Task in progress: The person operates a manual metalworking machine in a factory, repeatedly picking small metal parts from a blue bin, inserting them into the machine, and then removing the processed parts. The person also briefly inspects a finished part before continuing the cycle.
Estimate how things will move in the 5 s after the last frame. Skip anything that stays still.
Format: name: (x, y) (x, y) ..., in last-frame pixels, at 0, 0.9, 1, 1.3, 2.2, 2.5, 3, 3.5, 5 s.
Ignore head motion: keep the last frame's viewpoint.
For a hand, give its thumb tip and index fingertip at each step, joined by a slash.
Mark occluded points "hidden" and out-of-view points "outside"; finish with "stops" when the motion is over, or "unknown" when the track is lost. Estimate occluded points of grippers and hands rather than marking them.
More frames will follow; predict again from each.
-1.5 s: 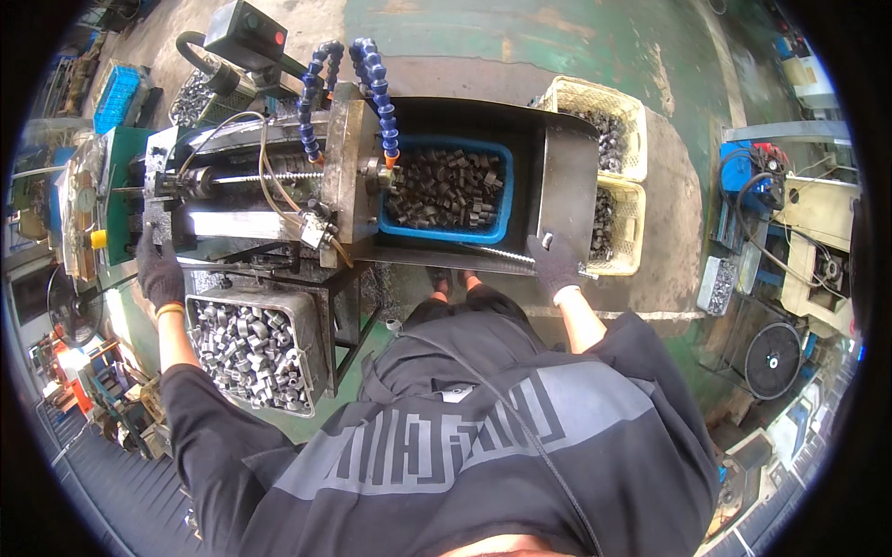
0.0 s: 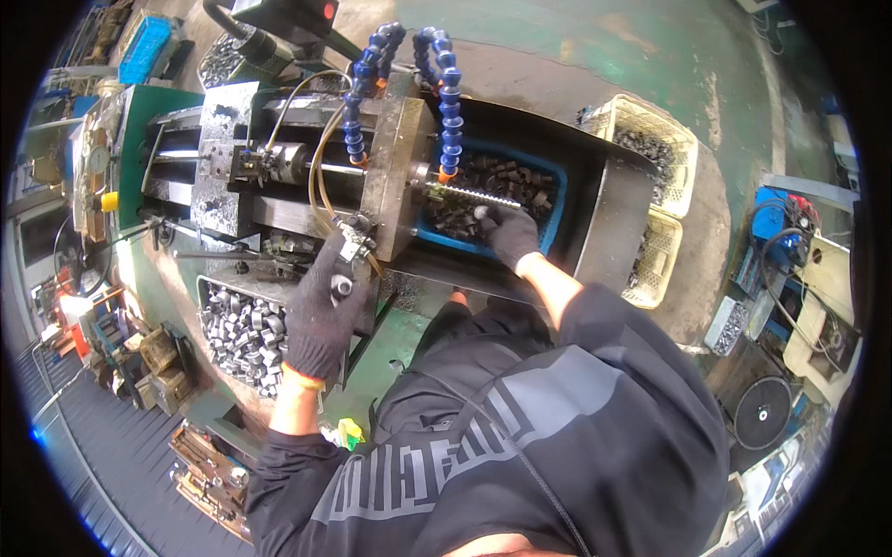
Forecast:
long toothed steel broach rod: (429, 185) (473, 191) (476, 193) (528, 208) (554, 246) (538, 220) (486, 196) (466, 193) (445, 181)
small metal part: (341, 287) (355, 247) (379, 290) (391, 269) (534, 236) (510, 210) (446, 185) (437, 181) (436, 182)
left hand: (363, 284)/(338, 236) (363, 261)/(368, 242) (375, 285)/(390, 265) (373, 250)/(399, 247) (458, 261)/(466, 243) (344, 260)/(332, 230) (363, 230)/(345, 209) (371, 214)/(353, 194) (263, 221)/(265, 216)
right hand: (483, 215)/(492, 210) (504, 207)/(504, 188) (468, 198)/(473, 190) (523, 214)/(530, 209) (556, 254)/(562, 251) (531, 225)/(540, 222) (459, 194)/(451, 172) (453, 183)/(445, 179) (457, 239)/(464, 228)

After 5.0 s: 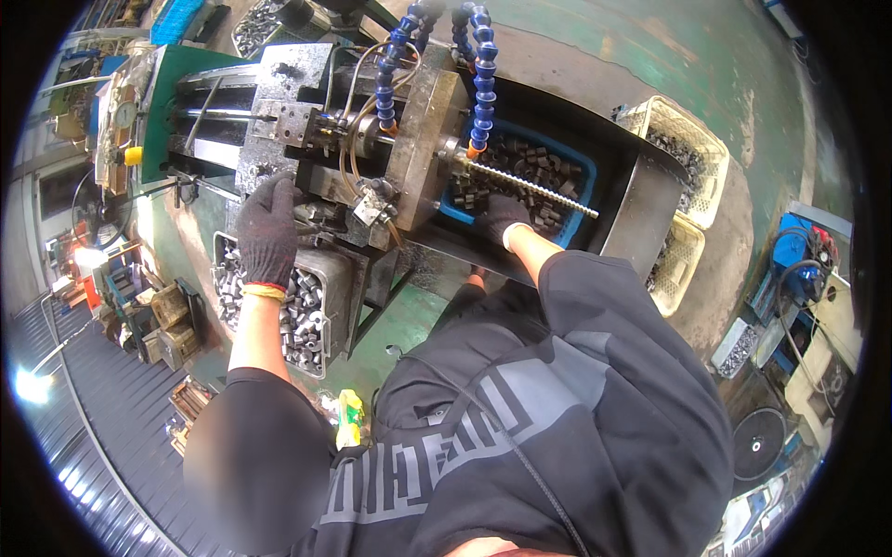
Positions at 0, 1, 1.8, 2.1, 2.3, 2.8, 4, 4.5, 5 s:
small metal part: hidden (563, 240) (592, 234) (681, 156) hidden hidden (578, 244) (593, 182) hidden
left hand: (285, 182)/(287, 178) (299, 159)/(298, 155) (306, 142)/(310, 134) (314, 149)/(317, 142) (316, 152)/(318, 144) (319, 148)/(320, 141) (311, 150)/(312, 148) (306, 154)/(305, 151) (315, 149)/(317, 141)
right hand: (478, 220)/(487, 210) (550, 240)/(546, 250) (583, 225)/(580, 231) (716, 167)/(670, 147) unknown

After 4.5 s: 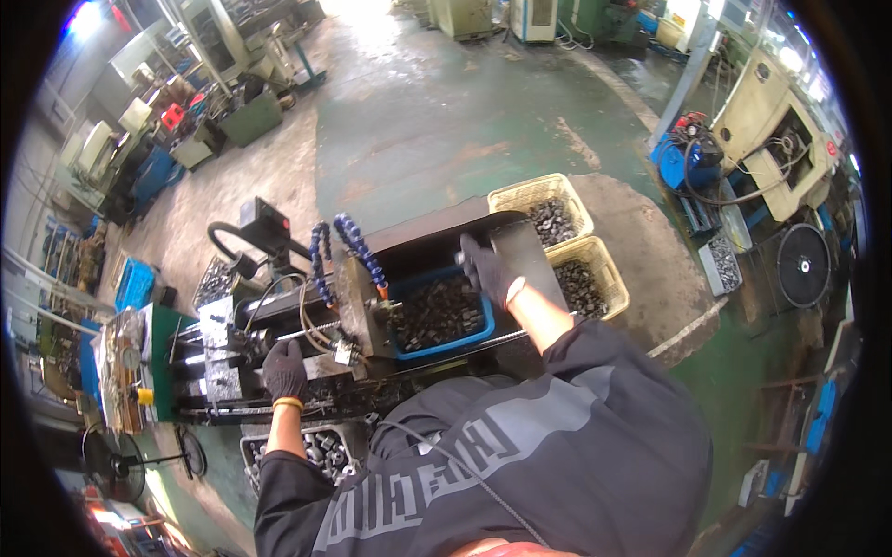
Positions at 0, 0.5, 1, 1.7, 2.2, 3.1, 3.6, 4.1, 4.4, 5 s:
long toothed steel broach rod: (323, 327) (323, 327) (323, 327) (323, 327) (323, 327) (323, 327) (323, 327) (323, 327) (323, 327) (426, 296)
small metal part: (387, 306) (387, 306) (387, 306) (387, 306) (387, 306) (387, 306) (387, 306) (545, 270) hidden hidden
small metal part: (461, 259) (361, 147) (352, 128) (402, 122) (521, 279) (365, 407) (372, 421) (352, 345) (348, 355) (379, 367)
left hand: (294, 338)/(292, 341) (298, 333)/(298, 333) (298, 332)/(298, 333) (282, 343)/(281, 344) (262, 361)/(258, 351) (350, 393)/(367, 388) (370, 415)/(363, 403) (361, 350)/(343, 318) (356, 358)/(344, 340) (387, 368)/(381, 350)
right hand: (466, 238)/(466, 265) (383, 134)/(360, 154) (362, 110)/(350, 143) (418, 107)/(401, 138) (520, 276)/(519, 289) (448, 329)/(449, 315) (413, 336)/(412, 334) (553, 291)/(561, 273) (528, 284)/(529, 266) (429, 309)/(433, 305)

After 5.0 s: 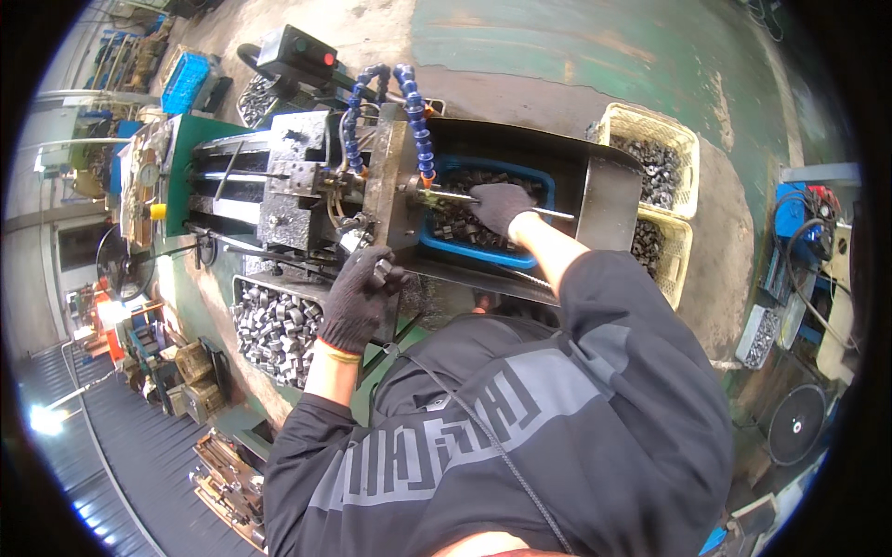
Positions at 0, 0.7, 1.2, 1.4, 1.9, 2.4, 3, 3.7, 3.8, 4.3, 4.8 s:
long toothed steel broach rod: (474, 201) (531, 262) (527, 252) (535, 241) (470, 199) (458, 198) (426, 192) stops
small metal part: (382, 270) (429, 209) (515, 242) (521, 232) (439, 191) (435, 191) stops
left hand: (390, 277)/(391, 254) (418, 191)/(431, 187) (475, 251)/(482, 240) (411, 248)/(423, 237) (353, 233)/(338, 216) (370, 212)/(369, 203) (245, 228)/(246, 222) (283, 226)/(291, 223) stops
right hand: (474, 207)/(481, 202) (577, 290)/(585, 284) (553, 273)/(561, 270) (553, 256)/(562, 255) (477, 208)/(486, 193) (458, 195)/(443, 183) (490, 242)/(491, 223) (445, 229)/(454, 226) (446, 229)/(454, 227) (448, 230)/(454, 230) (448, 231)/(449, 232)

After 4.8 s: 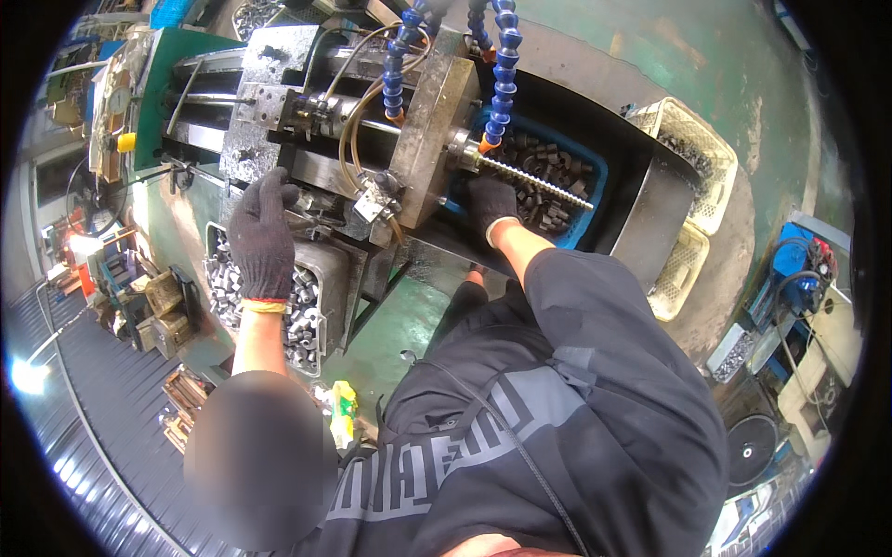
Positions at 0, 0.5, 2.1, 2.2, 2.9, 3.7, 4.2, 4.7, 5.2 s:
small metal part: hidden (504, 192) (602, 243) (601, 243) (605, 249) (606, 254) (604, 261) (589, 260) (592, 261)
left hand: (274, 177)/(282, 170) (278, 170)/(287, 165) (318, 138)/(314, 139) (318, 143)/(313, 142) (324, 153)/(277, 94) (323, 153)/(311, 130) (311, 150)/(292, 133) unknown
right hand: (470, 193)/(470, 193) (511, 200)/(519, 199) (593, 243)/(601, 245) (592, 242)/(600, 245) (596, 249)/(607, 252) (599, 253)/(602, 257) (595, 258)/(607, 258) (578, 261)/(591, 251) (581, 262)/(596, 251)

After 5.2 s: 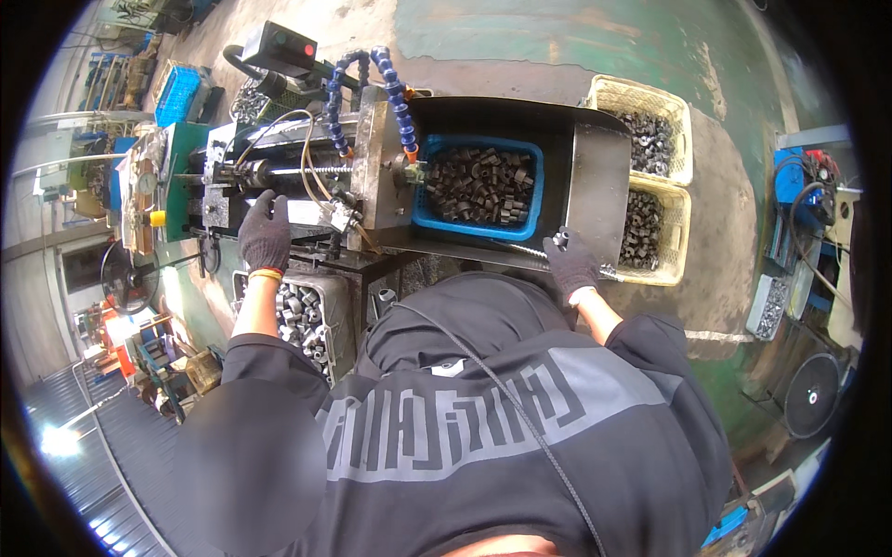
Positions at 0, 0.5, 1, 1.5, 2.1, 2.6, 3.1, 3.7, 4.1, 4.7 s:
long toothed steel broach rod: (323, 170) (323, 170) (323, 170) (323, 170) (323, 170) (323, 170) (323, 170) (455, 175) (518, 214) (532, 226)
small metal part: (414, 173) (414, 173) (414, 173) (414, 173) (414, 173) (530, 206) (569, 215) (609, 226) hidden hidden
small metal part: (560, 240) (570, 239) (541, 220) (359, 249) (297, 277) (333, 225) (348, 218) (346, 244) (379, 215) (464, 192)
left hand: (281, 197)/(268, 192) (243, 210)/(235, 201) (222, 208)/(208, 194) (348, 239)/(369, 232) (305, 277)/(318, 269) (347, 232)/(333, 187) (357, 225)/(349, 194) (328, 233)/(348, 223) (360, 206)/(381, 209) (452, 191)/(459, 197)
right hand: (548, 242)/(563, 231) (556, 239)/(573, 235) (523, 225)/(540, 211) (406, 244)/(408, 212) (433, 197)/(436, 194) (538, 220)/(550, 206) (579, 212)/(600, 183) (460, 186)/(469, 180) (558, 228)/(570, 224) (559, 239)/(568, 232)

